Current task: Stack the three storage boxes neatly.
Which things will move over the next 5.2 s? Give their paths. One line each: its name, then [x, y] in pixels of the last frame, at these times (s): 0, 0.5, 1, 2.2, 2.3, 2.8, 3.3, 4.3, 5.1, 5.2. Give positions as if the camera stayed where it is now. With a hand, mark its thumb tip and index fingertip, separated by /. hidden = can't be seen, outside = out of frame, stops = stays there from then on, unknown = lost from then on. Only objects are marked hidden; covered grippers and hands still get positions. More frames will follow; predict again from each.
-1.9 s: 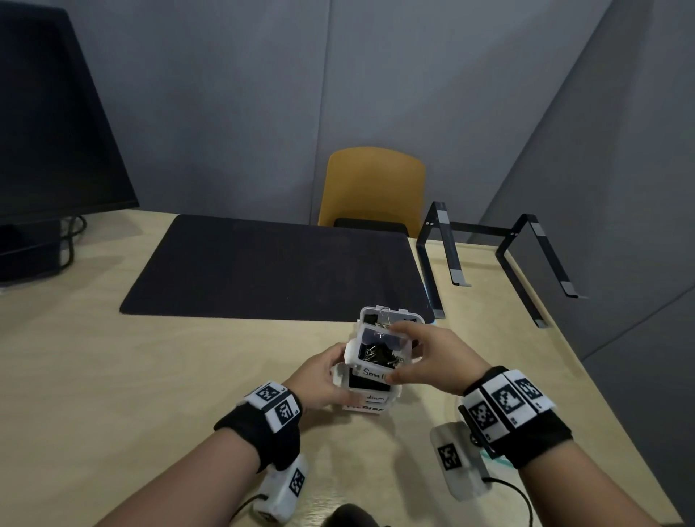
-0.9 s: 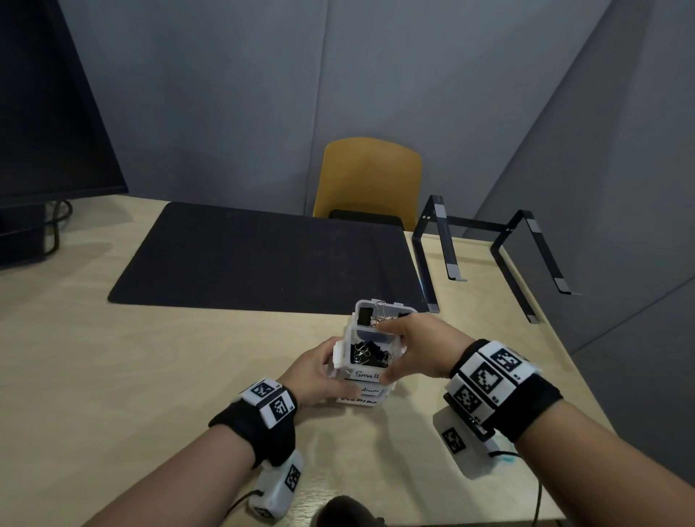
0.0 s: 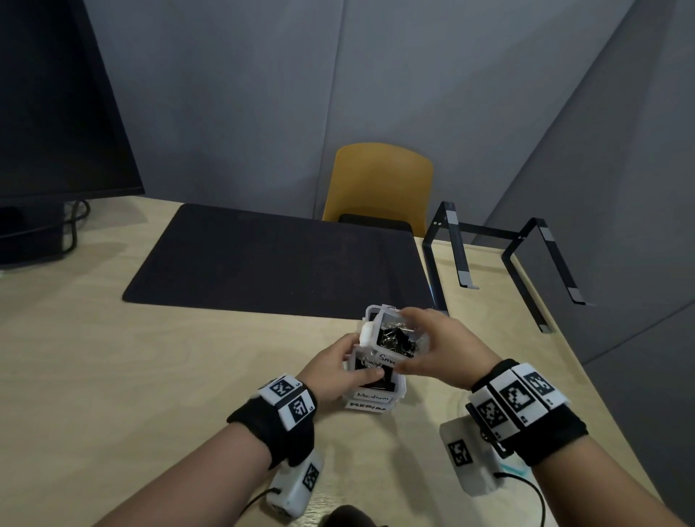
small clear box labelled Small: [393, 341] [409, 339] [416, 339] [378, 364] [379, 364] [378, 364] [379, 364] stops
left hand: [382, 373]/[375, 342] [382, 380]/[376, 349] [393, 370]/[385, 357] [375, 404]/[374, 359] [374, 403]/[374, 359] [355, 385]/[356, 358] [334, 346]/[349, 328] [389, 376]/[384, 333] stops
right hand: [392, 366]/[395, 308] [402, 366]/[409, 310] [410, 363]/[418, 311] [384, 389]/[374, 337] [383, 388]/[373, 334] [383, 389]/[375, 327] [381, 390]/[375, 328] [393, 358]/[394, 363] [395, 361]/[410, 364] [394, 364]/[411, 366]

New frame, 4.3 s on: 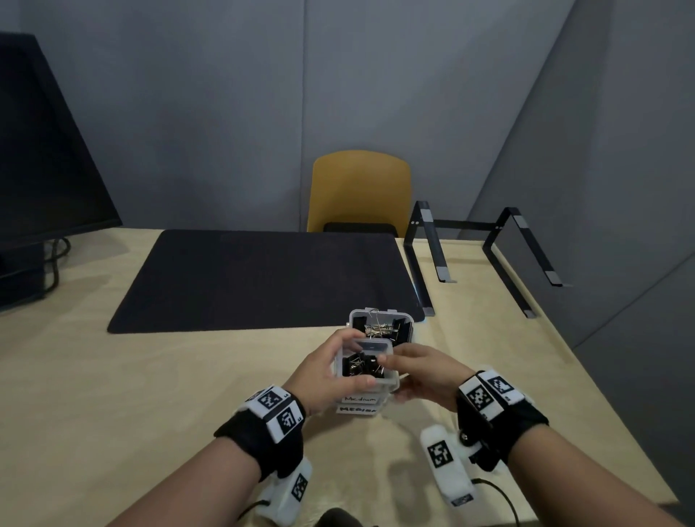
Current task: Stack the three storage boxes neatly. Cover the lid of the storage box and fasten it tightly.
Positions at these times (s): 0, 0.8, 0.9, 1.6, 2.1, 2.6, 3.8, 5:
clear square lid: hidden hidden hidden hidden [478, 406] [439, 343] [365, 358] [365, 356]
left hand: [372, 377]/[364, 335] [372, 376]/[364, 337] [372, 376]/[365, 336] [381, 380]/[368, 337] [372, 376]/[365, 335] [376, 380]/[362, 345] [373, 395]/[362, 346] [364, 359]/[355, 330]
right hand: [374, 359]/[378, 364] [377, 362]/[391, 363] [377, 364]/[393, 365] [448, 364]/[449, 357] [480, 432]/[481, 381] [425, 363]/[431, 308] [374, 390]/[362, 334] [372, 390]/[355, 329]

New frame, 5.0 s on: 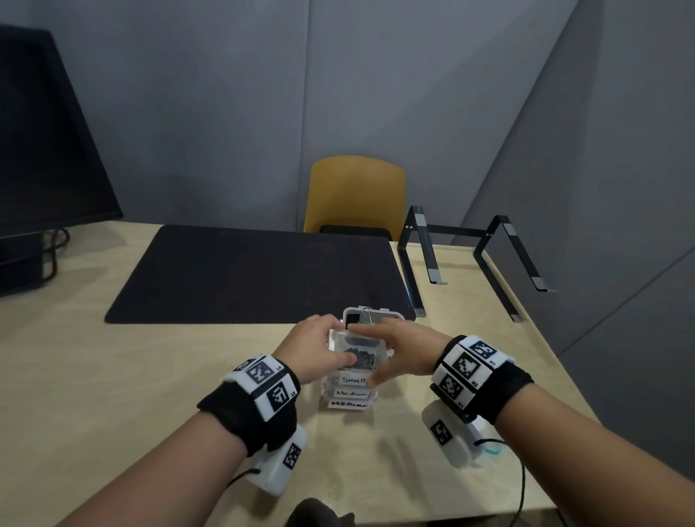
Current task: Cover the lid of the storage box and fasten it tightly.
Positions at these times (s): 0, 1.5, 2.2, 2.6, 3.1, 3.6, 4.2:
small clear box labelled Small: [356, 365] [358, 384] stops
clear square lid: [357, 350] [361, 370] stops
teal-rimmed lid with yellow sticker: [489, 448] [489, 448] [489, 448] [489, 448] [489, 448] [456, 423] [451, 423]
left hand: [357, 352]/[348, 325] [358, 373]/[358, 360] [333, 333]/[335, 329] [357, 324]/[353, 317] [357, 335]/[356, 324] [352, 341]/[354, 321] [355, 328]/[353, 323]
right hand: [363, 381]/[349, 324] [385, 338]/[390, 345] [399, 335]/[403, 321] [394, 339]/[391, 315] [414, 345]/[420, 324] [433, 405]/[450, 374] [443, 369]/[445, 374]

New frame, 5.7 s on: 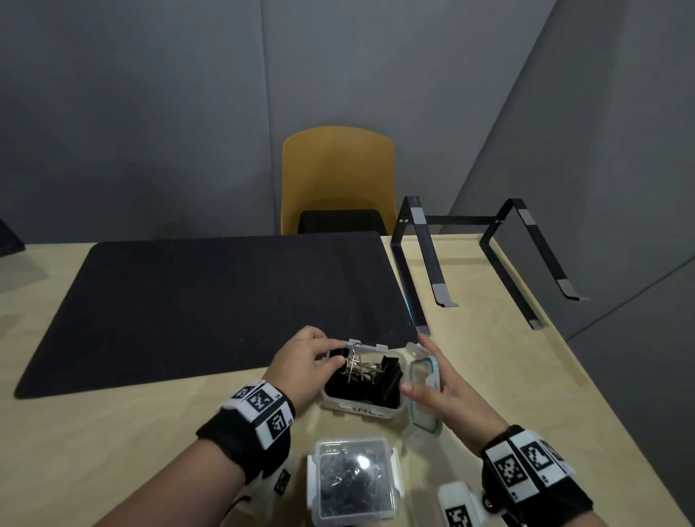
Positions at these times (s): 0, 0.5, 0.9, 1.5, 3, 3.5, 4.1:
clear box labelled LARGE: [364, 380] [357, 394] [360, 393] [364, 394] [376, 385] [365, 382] [357, 404]
teal-rimmed lid with yellow sticker: [424, 386] [376, 364] [374, 363] [386, 354] [413, 340] [396, 358] [349, 380]
left hand: [343, 352]/[347, 339] [347, 360]/[347, 357] [341, 372]/[345, 346] [358, 374]/[361, 345] [383, 400]/[397, 356] [371, 422]/[347, 324] [335, 376]/[338, 343]
right hand: [398, 390]/[414, 330] [381, 380]/[389, 336] [389, 422]/[395, 377] [396, 393]/[402, 329] [416, 367]/[407, 337] [394, 383]/[394, 335] [371, 428]/[353, 362]

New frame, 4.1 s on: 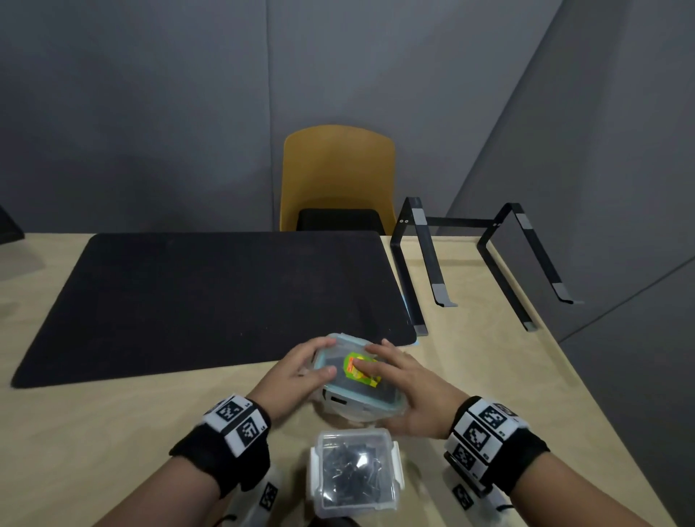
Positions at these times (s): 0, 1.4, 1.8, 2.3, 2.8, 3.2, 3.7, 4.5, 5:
clear box labelled LARGE: [357, 400] [362, 384] [354, 388] stops
teal-rimmed lid with yellow sticker: [358, 373] [429, 370] [429, 379] [427, 384] [430, 410] stops
large black binder clip: hidden [353, 404] [353, 404] [353, 404] [342, 383] [332, 340] [324, 341] [317, 348] [313, 349]
large black binder clip: hidden [379, 378] [379, 378] [379, 378] [380, 380] [380, 382] [383, 382] [410, 389] [387, 400]
left hand: [337, 372]/[339, 339] [349, 418]/[338, 340] [335, 417]/[333, 342] [346, 417]/[350, 366] [351, 392]/[354, 379] [330, 342]/[334, 357] [322, 341]/[331, 337] [331, 350]/[327, 328] [330, 354]/[325, 335]
right hand: [371, 423]/[354, 358] [448, 349]/[426, 363] [445, 376]/[446, 369] [445, 393]/[454, 384] [380, 384]/[378, 351] [371, 391]/[363, 360] [373, 393]/[374, 368] [402, 396]/[406, 378] [383, 417]/[388, 393]

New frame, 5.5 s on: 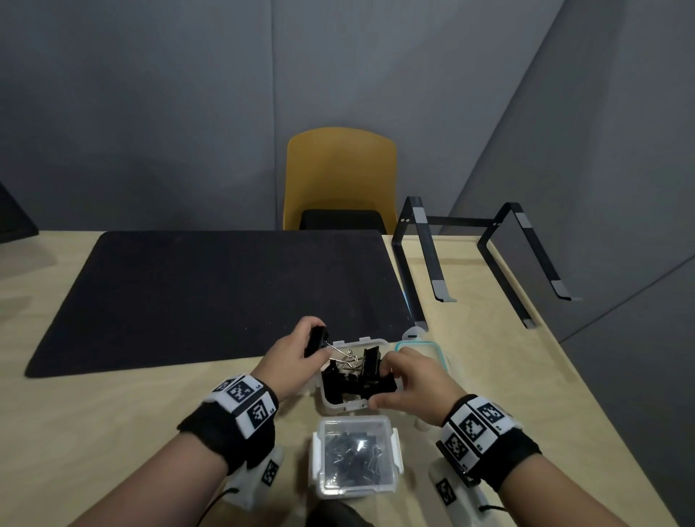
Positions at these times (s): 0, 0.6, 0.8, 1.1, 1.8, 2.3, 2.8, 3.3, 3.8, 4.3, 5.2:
large black binder clip: [316, 341] [332, 357] [333, 360] [332, 360] [329, 360] [340, 360] [324, 359] [335, 362] [333, 364] [330, 375] [328, 374]
large black binder clip: [383, 385] [388, 381] [387, 376] [387, 373] [391, 363] [394, 364] [396, 367] [402, 343] [395, 333] [370, 361] [367, 363]
left hand: [332, 347]/[327, 329] [352, 376]/[344, 338] [345, 378]/[346, 338] [346, 377]/[344, 340] [342, 359]/[345, 349] [340, 353]/[351, 341] [335, 353]/[343, 337] [341, 358]/[346, 358] [338, 357]/[341, 355] [354, 390]/[346, 368] [351, 387]/[357, 350]
right hand: [367, 402]/[383, 377] [372, 397]/[380, 386] [381, 392]/[382, 377] [386, 388]/[379, 359] [389, 379]/[375, 343] [392, 381]/[382, 345] [383, 383]/[389, 353] [389, 357]/[402, 333] [399, 354]/[383, 318] [388, 365]/[351, 346] [382, 391]/[371, 390]

